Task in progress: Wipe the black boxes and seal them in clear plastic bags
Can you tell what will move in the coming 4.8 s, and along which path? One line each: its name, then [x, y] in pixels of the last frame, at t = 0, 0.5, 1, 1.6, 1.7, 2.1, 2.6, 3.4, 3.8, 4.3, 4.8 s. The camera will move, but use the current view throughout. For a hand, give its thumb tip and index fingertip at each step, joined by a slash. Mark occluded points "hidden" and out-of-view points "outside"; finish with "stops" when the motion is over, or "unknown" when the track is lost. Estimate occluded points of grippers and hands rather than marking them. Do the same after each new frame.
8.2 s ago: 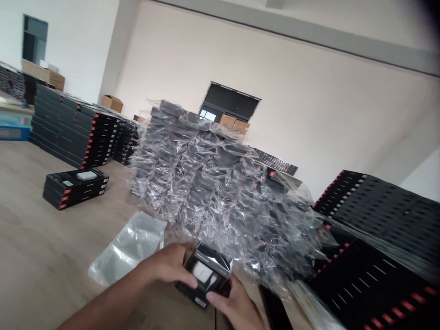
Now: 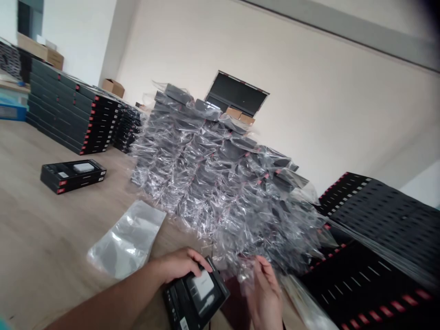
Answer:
black charger box: [196, 296] [191, 299] [191, 291] [188, 305] [190, 305] [193, 299] [192, 295] [194, 287] [202, 279] [200, 280] [207, 266]
clear plastic bag: [237, 266] [217, 266] [216, 258] [226, 278] [227, 279] [220, 270] [216, 264] [222, 278] [225, 272] [223, 274] [221, 248]
left hand: [201, 274]/[211, 268] [210, 269]/[204, 270] [207, 253]/[205, 262] [200, 287]/[208, 270] [200, 287]/[208, 269] [202, 278]/[208, 255] [201, 274]/[209, 244] [200, 255]/[205, 246] [204, 247]/[213, 232] [200, 246]/[207, 233] [204, 244]/[206, 236]
right hand: [255, 262]/[255, 258] [228, 263]/[222, 254] [222, 261]/[222, 255] [233, 260]/[230, 260] [231, 260]/[229, 260] [225, 263]/[221, 260] [220, 264]/[215, 260] [230, 261]/[231, 265] [234, 264]/[233, 265] [233, 262]/[231, 264] [236, 257]/[232, 261]

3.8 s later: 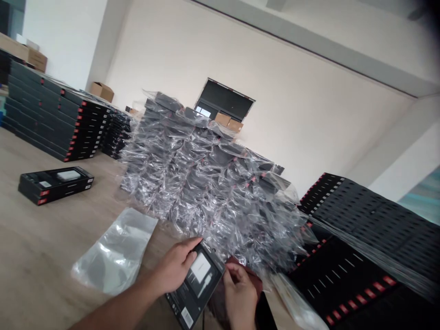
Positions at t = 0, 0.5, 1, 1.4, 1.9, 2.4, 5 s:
black charger box: [194, 284] [193, 285] [199, 270] [197, 277] [196, 280] [198, 273] hidden
clear plastic bag: [217, 275] [215, 278] [213, 251] [209, 254] [203, 271] [201, 268] hidden
black charger box: [56, 180] [56, 180] [56, 180] [56, 180] [56, 180] [56, 180] [116, 193]
dark red cloth: [253, 280] [253, 280] [253, 280] [253, 280] [253, 280] [253, 280] [215, 286]
left hand: [196, 252]/[204, 236] [192, 251]/[198, 237] [196, 248]/[198, 241] [196, 256]/[198, 243] [188, 282]/[192, 264] [177, 294]/[181, 277] [111, 198]/[122, 205]
right hand: [226, 266]/[225, 268] [225, 264]/[222, 267] [227, 260]/[223, 264] [221, 265]/[222, 253] [206, 289]/[204, 267] [203, 284]/[203, 262] [226, 265]/[220, 266]

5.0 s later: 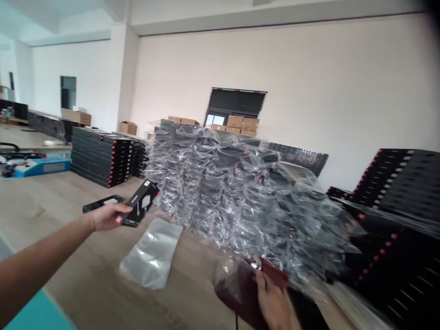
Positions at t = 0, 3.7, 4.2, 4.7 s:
black charger box: [140, 203] [202, 268] [201, 280] [197, 307]
clear plastic bag: [236, 275] [256, 265] [250, 293] [237, 299]
dark red cloth: [244, 290] [263, 274] stops
left hand: [138, 208]/[147, 214] [203, 251]/[210, 231] [211, 242]/[212, 259] [219, 262]/[219, 294]
right hand: [255, 270]/[251, 273] [257, 262]/[257, 268] [248, 265]/[248, 275] [250, 274]/[247, 279]

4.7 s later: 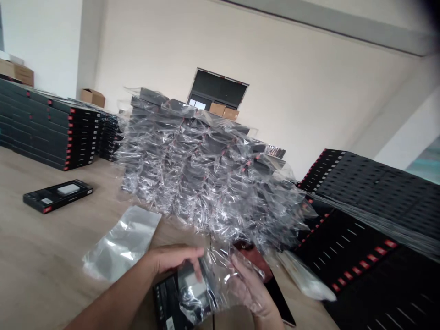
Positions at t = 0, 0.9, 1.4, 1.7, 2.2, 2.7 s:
black charger box: [182, 298] [187, 285] [187, 281] [188, 281] [186, 281] [187, 289]
clear plastic bag: [219, 280] [208, 247] [210, 244] [219, 243] [216, 251] [210, 252]
left hand: [203, 249]/[201, 278] [199, 258]/[198, 258] [198, 256]/[194, 257] [199, 256]/[194, 257] [189, 254]/[197, 238] [195, 271]/[199, 254]
right hand: [230, 256]/[226, 260] [204, 258]/[206, 265] [212, 249]/[214, 252] [227, 246]/[227, 246] [210, 254]/[209, 256] [218, 246]/[216, 253]

